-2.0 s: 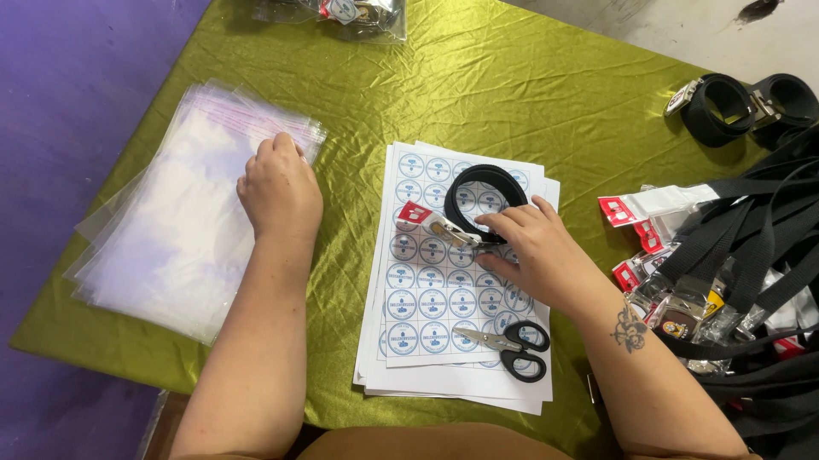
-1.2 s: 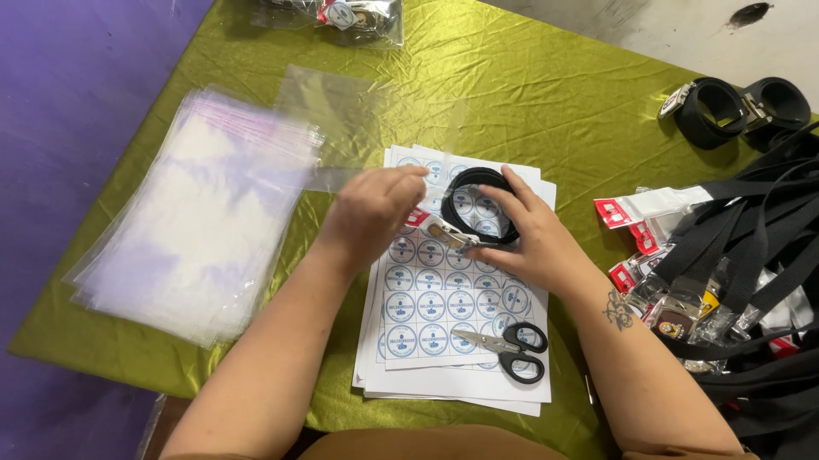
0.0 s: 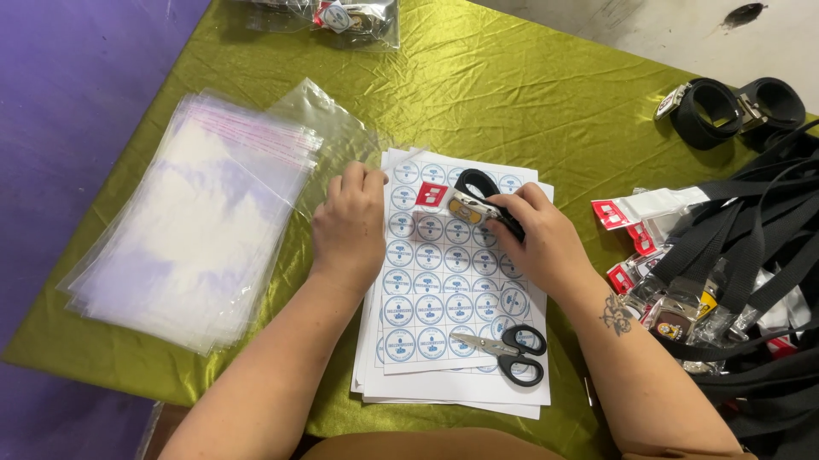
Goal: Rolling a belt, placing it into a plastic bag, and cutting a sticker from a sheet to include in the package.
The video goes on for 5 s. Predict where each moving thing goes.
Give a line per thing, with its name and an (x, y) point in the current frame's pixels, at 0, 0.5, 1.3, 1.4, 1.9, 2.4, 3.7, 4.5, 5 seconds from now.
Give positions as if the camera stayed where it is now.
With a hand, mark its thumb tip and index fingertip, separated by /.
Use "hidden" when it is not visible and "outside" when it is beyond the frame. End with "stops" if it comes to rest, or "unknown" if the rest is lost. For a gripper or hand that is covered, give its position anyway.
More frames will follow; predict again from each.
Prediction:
rolled black belt with yellow buckle and red tag: (481, 206) (517, 194) (473, 241) (473, 244) (484, 234) (484, 234) (480, 226) (453, 215) (431, 202)
clear plastic bag: (335, 151) (372, 144) (388, 121) (389, 115) (421, 143) (433, 147) (432, 138) (427, 158) (410, 140)
left hand: (361, 212)/(379, 186) (390, 224)/(426, 212) (381, 191)/(402, 159) (380, 191)/(407, 160) (405, 210)/(453, 165) (434, 219)/(486, 193) (381, 172)/(406, 149) (449, 209)/(442, 194) (421, 184)/(418, 179)
right hand: (490, 221)/(491, 200) (523, 204)/(519, 191) (471, 244)/(466, 234) (472, 249)/(467, 241) (489, 224)/(480, 229) (490, 224)/(506, 191) (492, 224)/(495, 199) (452, 253)/(507, 200) (454, 254)/(446, 237)

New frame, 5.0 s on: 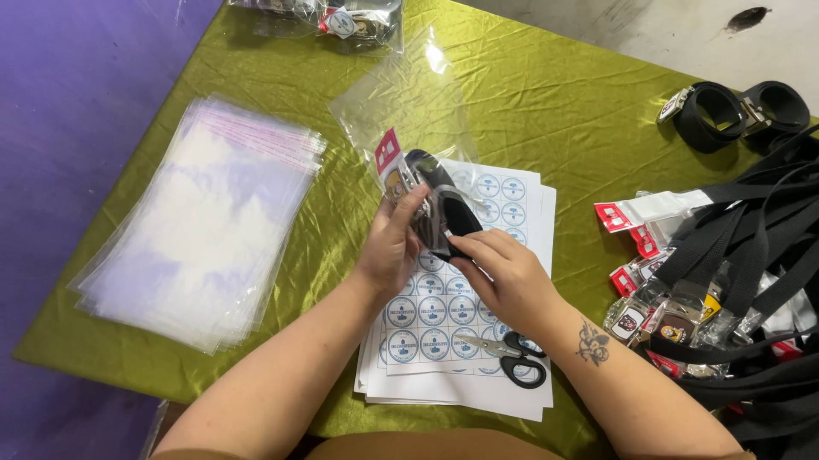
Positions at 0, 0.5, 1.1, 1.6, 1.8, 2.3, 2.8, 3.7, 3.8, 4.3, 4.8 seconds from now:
rolled black belt with yellow buckle and red tag: (433, 204) (457, 185) (453, 182) (443, 199) (437, 195) (444, 190) (456, 192) (445, 191) (442, 191) (431, 181) (440, 182)
clear plastic bag: (412, 143) (435, 148) (449, 182) (446, 202) (439, 196) (440, 190) (463, 206) (453, 207) (447, 202) (440, 196) (456, 210)
left hand: (423, 186)/(420, 181) (397, 197)/(431, 169) (379, 184)/(444, 174) (383, 182)/(441, 166) (381, 178)/(427, 163) (384, 177)/(430, 159) (403, 190)/(454, 171) (407, 192)/(438, 171) (405, 189)/(433, 169) (413, 192)/(433, 161) (458, 226)/(458, 178)
right hand: (455, 256)/(447, 238) (468, 250)/(461, 233) (473, 249)/(465, 236) (450, 266)/(451, 259) (447, 266)/(445, 235) (469, 251)/(452, 240) (458, 258)/(460, 246) (463, 253)/(462, 231) (461, 257)/(455, 235) (463, 257)/(468, 215) (469, 243)/(480, 196)

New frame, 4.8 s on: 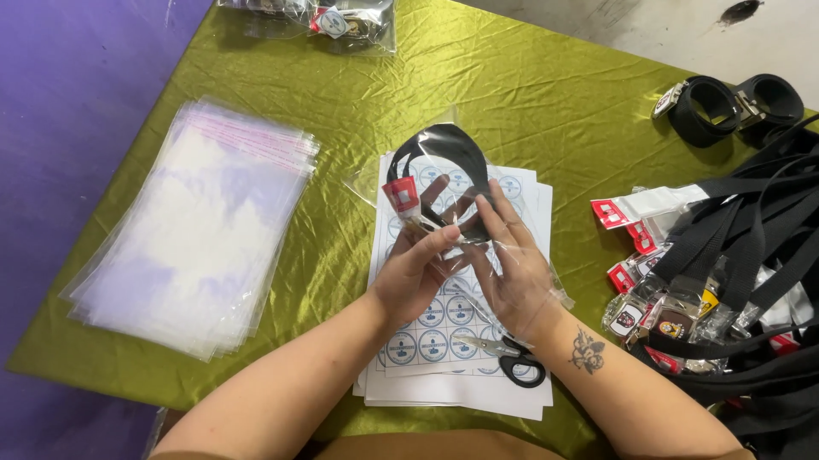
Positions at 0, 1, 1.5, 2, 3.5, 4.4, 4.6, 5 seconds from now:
rolled black belt with yellow buckle and red tag: (438, 183) (460, 185) (437, 156) stops
clear plastic bag: (454, 211) (484, 213) (482, 166) (477, 162) stops
black-handled scissors: (505, 351) (505, 351) (505, 351) (505, 351) (610, 281) (533, 261) (529, 280) (495, 312)
square sticker with round blue logo: hidden hidden hidden hidden hidden (458, 262) (453, 220) (451, 225)
square sticker with round blue logo: hidden hidden hidden hidden hidden (484, 264) (490, 215) (489, 213)
left hand: (457, 226)/(455, 178) (391, 178)/(350, 144) (425, 219)/(433, 177) (456, 313)/(442, 283) (469, 294)/(467, 262) (467, 259)/(474, 240) (461, 219)/(456, 216) (459, 224)/(439, 239)
right hand: (468, 244)/(478, 196) (475, 232)/(470, 216) (560, 189)/(572, 152) (516, 220)/(524, 203) (624, 297)/(613, 283) (513, 289)/(508, 272) (505, 297)/(505, 287) (499, 341)/(472, 321)

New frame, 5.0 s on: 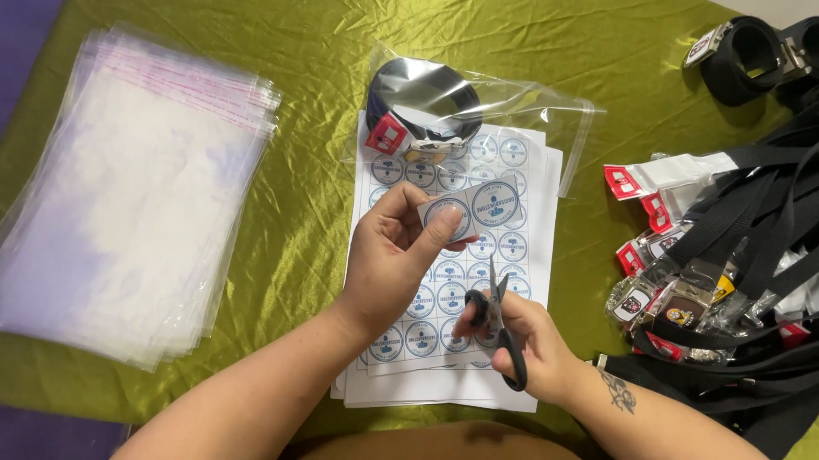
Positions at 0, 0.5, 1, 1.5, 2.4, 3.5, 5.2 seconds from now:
black-handled scissors: (495, 319) (498, 316) (497, 311) (497, 311) (494, 302) (493, 305) (490, 287)
square sticker with round blue logo: (445, 217) (466, 240) (474, 246) (475, 248) (473, 246) (469, 261) (436, 213)
square sticker with round blue logo: (494, 203) (513, 232) (520, 238) (522, 242) (518, 236) (517, 254) hidden
left hand: (455, 216)/(429, 235) (476, 238)/(447, 251) (483, 245)/(455, 257) (486, 247)/(459, 257) (484, 243)/(456, 255) (484, 255)/(475, 257) (451, 200)/(442, 195)
right hand: (498, 355)/(465, 318) (499, 343)/(466, 314) (500, 338)/(467, 288) (499, 338)/(470, 281) (487, 327)/(474, 317) (481, 328)/(474, 327) unknown

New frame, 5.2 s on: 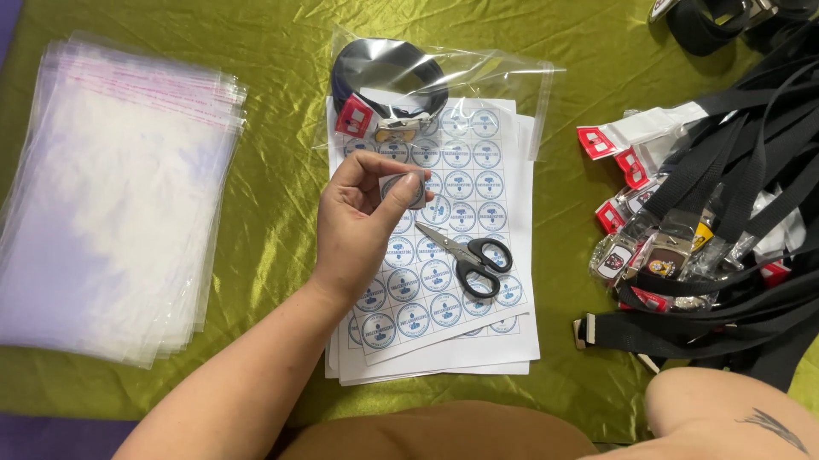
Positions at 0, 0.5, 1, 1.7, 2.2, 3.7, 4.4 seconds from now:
rolled black belt with yellow buckle and red tag: (389, 91) (389, 91) (389, 91) (389, 91) (389, 93) (413, 118) (416, 123)
clear plastic bag: (442, 97) (442, 97) (442, 97) (442, 97) (441, 101) (460, 142) (456, 149)
square sticker with round blue logo: (403, 192) (406, 192) (414, 190) (610, 111) (483, 123) (431, 149) (416, 158)
left hand: (416, 178)/(408, 174) (419, 180)/(411, 177) (431, 197)/(430, 180) (417, 174)/(404, 134) (366, 144)/(338, 90) (398, 169)/(378, 103) (416, 174)/(381, 103)

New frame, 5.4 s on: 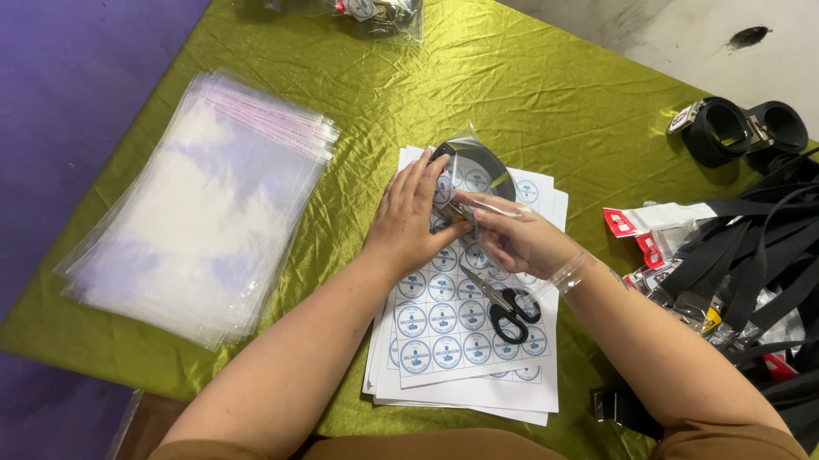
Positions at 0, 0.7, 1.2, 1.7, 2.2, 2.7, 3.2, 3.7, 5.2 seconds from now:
rolled black belt with yellow buckle and red tag: (470, 183) (470, 182) (466, 177) (476, 197) (468, 206) (466, 232) (488, 183) (476, 193) (469, 208)
clear plastic bag: (499, 211) (498, 210) (498, 203) (522, 166) (500, 178) (474, 192) (533, 154) (526, 151) (516, 156)
left hand: (474, 228)/(447, 156) (473, 233)/(441, 150) (471, 226)/(432, 152) (486, 227)/(456, 221) (433, 178)/(426, 168) (440, 184)/(434, 186) (432, 163)/(435, 165) (440, 171)/(436, 153) (430, 160)/(434, 156)
right hand: (480, 214)/(455, 196) (484, 218)/(456, 194) (550, 226)/(524, 206) (583, 201)/(584, 191) (523, 179)/(518, 188) (502, 199)/(500, 203) (576, 173)/(568, 172) (568, 182)/(558, 184) (556, 188)/(563, 180)

